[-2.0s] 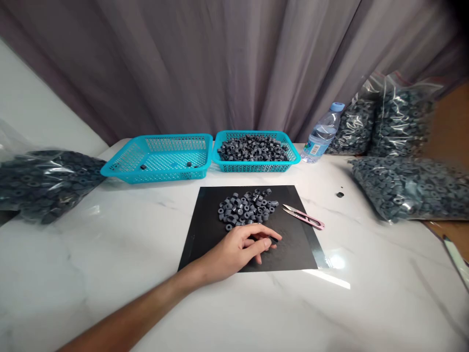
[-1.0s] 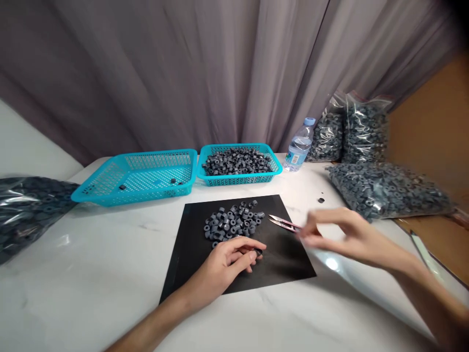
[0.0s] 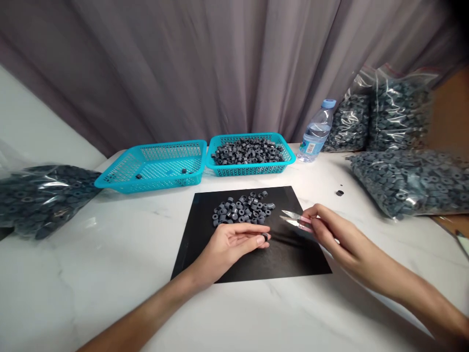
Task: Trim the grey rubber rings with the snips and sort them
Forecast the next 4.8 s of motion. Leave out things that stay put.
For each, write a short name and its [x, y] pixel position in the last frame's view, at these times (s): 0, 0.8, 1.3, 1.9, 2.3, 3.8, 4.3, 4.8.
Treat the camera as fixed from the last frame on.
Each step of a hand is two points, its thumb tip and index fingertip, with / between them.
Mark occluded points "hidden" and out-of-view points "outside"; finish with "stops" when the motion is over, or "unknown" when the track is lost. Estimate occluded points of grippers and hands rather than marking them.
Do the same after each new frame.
pink-handled thread snips: [300, 222] [290, 237] [288, 236] [290, 235] [285, 238] stops
left hand: [266, 239]/[270, 231] [266, 244]/[270, 233] [263, 229]/[267, 234] [262, 230]/[271, 230] [267, 238]/[270, 227] [273, 241]/[268, 247] [278, 252]/[274, 250] [267, 235]/[267, 246]
right hand: [310, 223]/[308, 230] [300, 248]/[282, 226] [299, 247]/[291, 236] [298, 245]/[296, 241] [295, 247]/[297, 246] [293, 249]/[298, 249] [287, 255]/[297, 257] [294, 247]/[300, 247]

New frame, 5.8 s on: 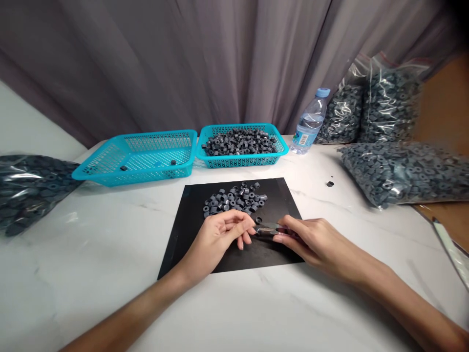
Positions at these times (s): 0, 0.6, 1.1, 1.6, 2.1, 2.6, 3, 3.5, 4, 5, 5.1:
pink-handled thread snips: [274, 230] [283, 224] [281, 224] [281, 215] [285, 206] [283, 210] [282, 213] [275, 228] [275, 229] [273, 233] [273, 233]
grey rubber ring: [254, 227] [256, 231] [255, 235] [254, 231] [260, 238] [260, 233] stops
left hand: [254, 222]/[254, 231] [253, 236]/[263, 229] [252, 237]/[256, 239] [255, 228]/[263, 229] [262, 245]/[265, 234] [262, 239]/[268, 230] [260, 236]/[268, 230] [261, 239]/[266, 230] stops
right hand: [279, 239]/[286, 240] [289, 229]/[285, 224] [287, 229]/[284, 225] [285, 221]/[277, 210] [285, 213]/[282, 198] [283, 215]/[282, 212] [287, 217]/[278, 216] [284, 232]/[275, 241] [286, 234]/[267, 227] [286, 239]/[264, 223] [286, 240]/[264, 224]

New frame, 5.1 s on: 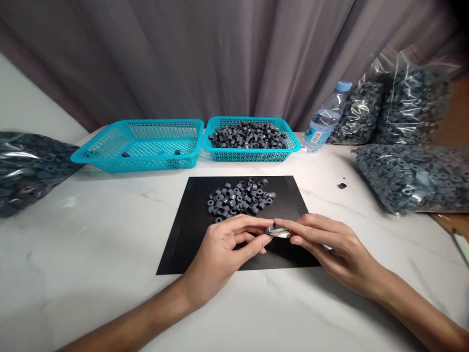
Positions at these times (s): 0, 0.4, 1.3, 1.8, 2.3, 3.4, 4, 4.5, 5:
pink-handled thread snips: [284, 232] [283, 232] [278, 235] [279, 234] [279, 234] [293, 209] [289, 207] [290, 207] [298, 208]
grey rubber ring: [269, 230] [269, 229] [269, 230] [269, 230] [269, 230] [268, 230] [270, 231] [271, 229] [276, 223]
right hand: [297, 240]/[274, 222] [298, 239]/[275, 221] [296, 239]/[275, 220] [296, 239]/[274, 219] [295, 240]/[273, 220] [304, 219]/[289, 201] [291, 216]/[281, 198] [292, 216]/[280, 199] [286, 228]/[279, 227]

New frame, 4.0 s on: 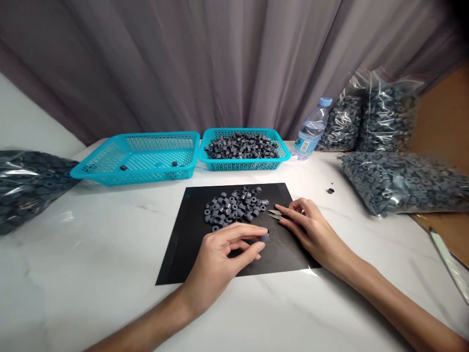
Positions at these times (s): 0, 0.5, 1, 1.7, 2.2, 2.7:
grey rubber ring: [265, 238] [265, 236] [270, 230] [335, 197] [335, 197] hidden
thin dark rubber ring: [266, 232] [266, 232] [266, 232] [266, 232] [264, 235] [324, 195]
left hand: [264, 245]/[267, 234] [264, 243]/[268, 232] [266, 245]/[271, 226] [263, 242]/[266, 224] [262, 238]/[264, 240] [247, 232]/[249, 227]
right hand: [285, 222]/[275, 206] [286, 223]/[274, 207] [280, 235]/[273, 233] [341, 191]/[339, 197] [269, 241]/[266, 238] [326, 197]/[323, 198]

